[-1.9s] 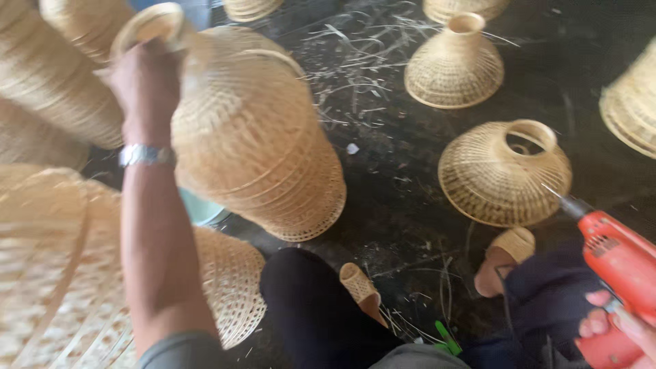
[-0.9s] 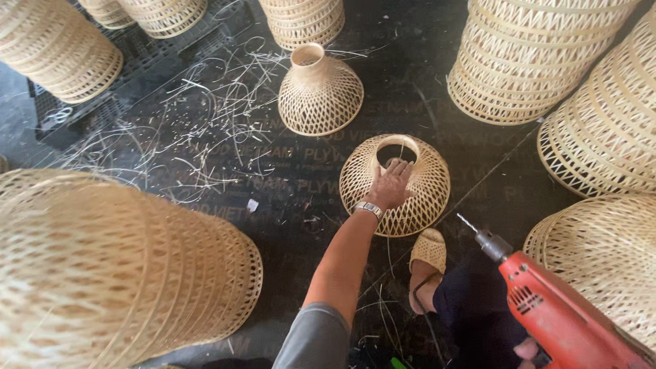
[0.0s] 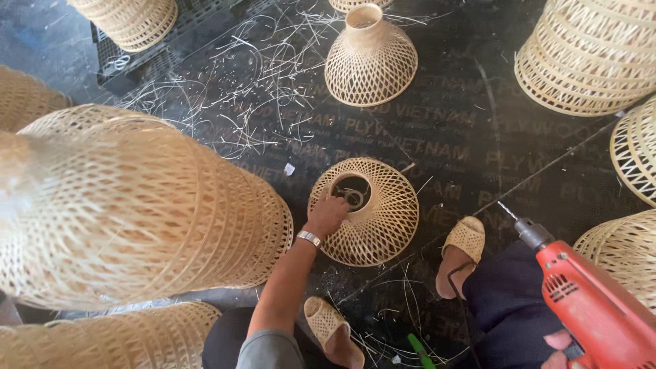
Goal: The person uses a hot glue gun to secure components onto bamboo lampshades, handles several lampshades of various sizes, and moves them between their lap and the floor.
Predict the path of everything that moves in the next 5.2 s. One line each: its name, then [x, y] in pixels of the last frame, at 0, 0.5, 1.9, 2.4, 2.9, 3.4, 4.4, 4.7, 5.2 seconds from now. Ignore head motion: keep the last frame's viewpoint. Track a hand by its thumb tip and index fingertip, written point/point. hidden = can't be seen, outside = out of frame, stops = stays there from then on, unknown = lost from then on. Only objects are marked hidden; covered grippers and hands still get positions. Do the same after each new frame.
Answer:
red electric drill: [589, 302] [579, 307] [407, 346] [401, 348] [397, 347] [381, 354] [404, 347] [402, 343] [401, 342]
woven bamboo lampshade: [363, 211] [378, 292] [370, 317] [368, 322] [371, 319] [371, 320] [363, 323] stops
left hand: [341, 212]/[342, 213] [344, 262]/[344, 253] [344, 271]/[343, 277] [345, 273]/[343, 276] [345, 270]/[344, 273] [349, 272]/[344, 277] [333, 271]/[334, 278] stops
right hand: [562, 345]/[550, 322] [551, 365]/[554, 319] outside/[408, 361] outside/[403, 358] outside/[400, 358] outside/[395, 349] outside/[408, 357] outside/[405, 354] outside/[404, 354]

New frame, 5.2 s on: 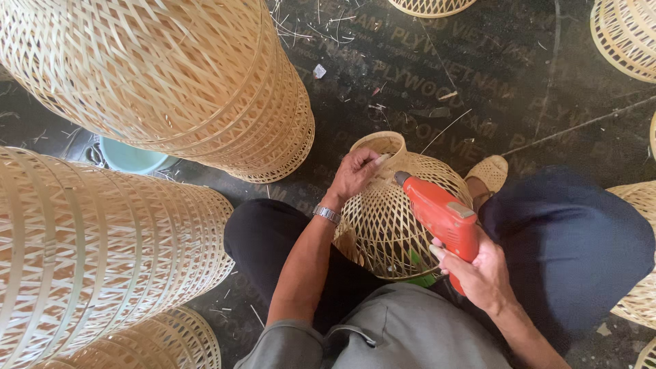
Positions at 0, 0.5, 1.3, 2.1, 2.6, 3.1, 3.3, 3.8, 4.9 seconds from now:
red electric drill: [443, 218] [443, 219] [448, 231] [529, 225] [528, 226] [466, 223] [454, 219] [446, 218] [429, 217]
woven bamboo lampshade: [398, 210] [399, 210] [402, 209] [379, 177] [397, 171] [391, 199] [391, 207] [393, 206] [403, 201]
left hand: [382, 160]/[379, 166] [384, 161]/[380, 166] [391, 162]/[387, 164] [399, 181]/[376, 171] [388, 151]/[388, 151] [376, 165]/[373, 166] [376, 163]/[371, 168] [380, 161]/[374, 167] [383, 163]/[381, 164]
right hand: [440, 254]/[442, 230] [439, 253]/[443, 231] [446, 267]/[459, 234] [514, 257]/[514, 241] [511, 259]/[512, 243] [464, 259]/[463, 237] [452, 257]/[452, 232] [445, 254]/[446, 228] [427, 246]/[444, 214]

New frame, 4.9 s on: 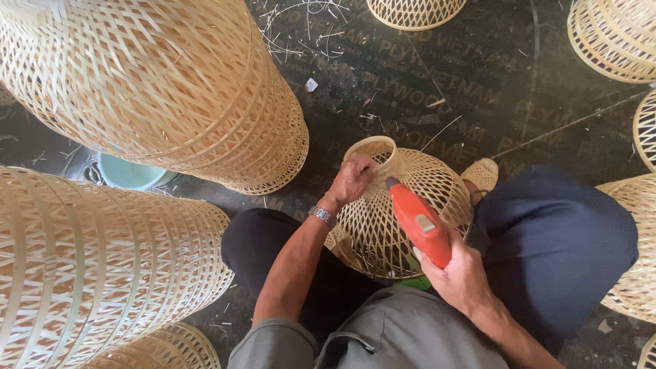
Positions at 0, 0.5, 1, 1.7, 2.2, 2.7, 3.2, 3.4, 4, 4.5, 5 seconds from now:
red electric drill: [420, 222] [421, 222] [439, 224] [429, 223] [425, 220] [427, 221] [488, 220] [501, 221] [488, 219] [463, 222] [439, 222]
woven bamboo lampshade: [396, 208] [394, 209] [389, 209] [390, 212] [390, 211] [388, 214] [391, 217] [377, 204] [364, 189] [381, 198] [387, 208]
left hand: [375, 172]/[373, 172] [377, 171]/[380, 166] [367, 170]/[372, 164] [370, 171]/[368, 172] [370, 172]/[366, 173] [371, 173]/[369, 175] [371, 184]/[371, 178] [373, 187]/[371, 183] [391, 164]/[380, 166] [360, 174]/[361, 174] [369, 168]/[367, 175]
right hand: [420, 251]/[435, 220] [418, 254]/[434, 219] [435, 258]/[440, 236] [426, 256]/[431, 233] [424, 251]/[432, 230] [425, 251]/[433, 230] [476, 251]/[479, 231] [486, 249]/[487, 234] [476, 248]/[480, 232] [461, 256]/[459, 237] [437, 257]/[438, 232]

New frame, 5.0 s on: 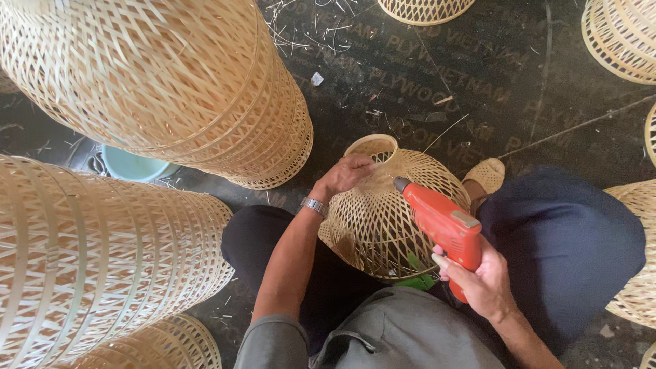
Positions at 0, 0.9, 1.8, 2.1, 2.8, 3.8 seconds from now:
red electric drill: [445, 225] [434, 222] [432, 226] [439, 222] [436, 218] [431, 219]
right hand: [441, 261]/[443, 235] [430, 254]/[435, 233] [427, 261]/[441, 231] [435, 259]/[441, 236] [432, 250]/[436, 229] [427, 248]/[433, 234]

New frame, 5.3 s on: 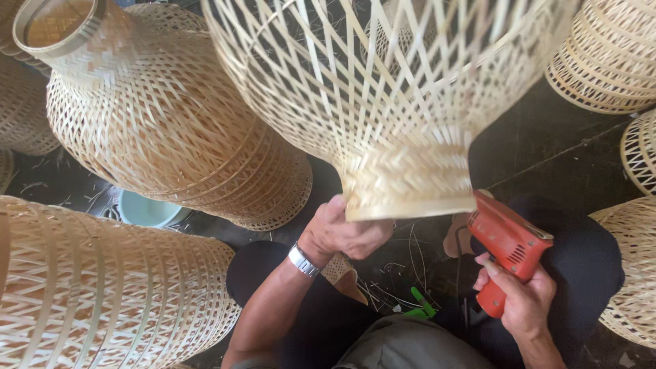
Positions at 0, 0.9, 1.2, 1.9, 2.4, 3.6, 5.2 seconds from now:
red electric drill: [507, 241] [514, 245] [514, 244] [495, 250] [503, 266] [507, 252] [488, 221]
woven bamboo lampshade: [395, 82] [409, 115] [408, 115] [398, 79] [456, 123] [410, 135] hidden
left hand: [370, 215]/[384, 217] [330, 233]/[372, 200] [331, 237]/[372, 198] [385, 235]/[388, 224] [367, 193]/[349, 177] [345, 185]/[328, 174] unknown
right hand: [493, 266]/[494, 247] [498, 251]/[476, 242] [496, 252]/[476, 249] [474, 259]/[472, 245] [488, 260]/[486, 248] [490, 260]/[492, 241] [487, 238]/[473, 233]

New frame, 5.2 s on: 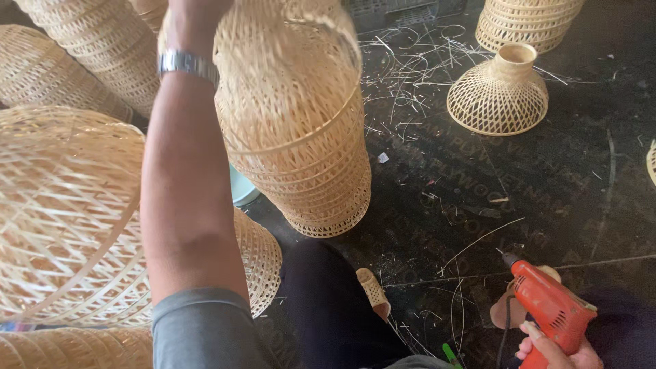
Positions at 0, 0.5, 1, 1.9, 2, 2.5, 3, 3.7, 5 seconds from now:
red electric drill: [550, 304] [547, 309] [523, 311] [400, 275] [384, 267] [363, 274] [390, 291] [397, 302] [391, 303]
woven bamboo lampshade: outside outside outside outside outside outside outside [489, 209] [511, 221]
right hand: [546, 322]/[529, 311] [527, 334]/[536, 319] [507, 331]/[508, 318] outside outside outside outside [496, 215]/[493, 221] [630, 306]/outside

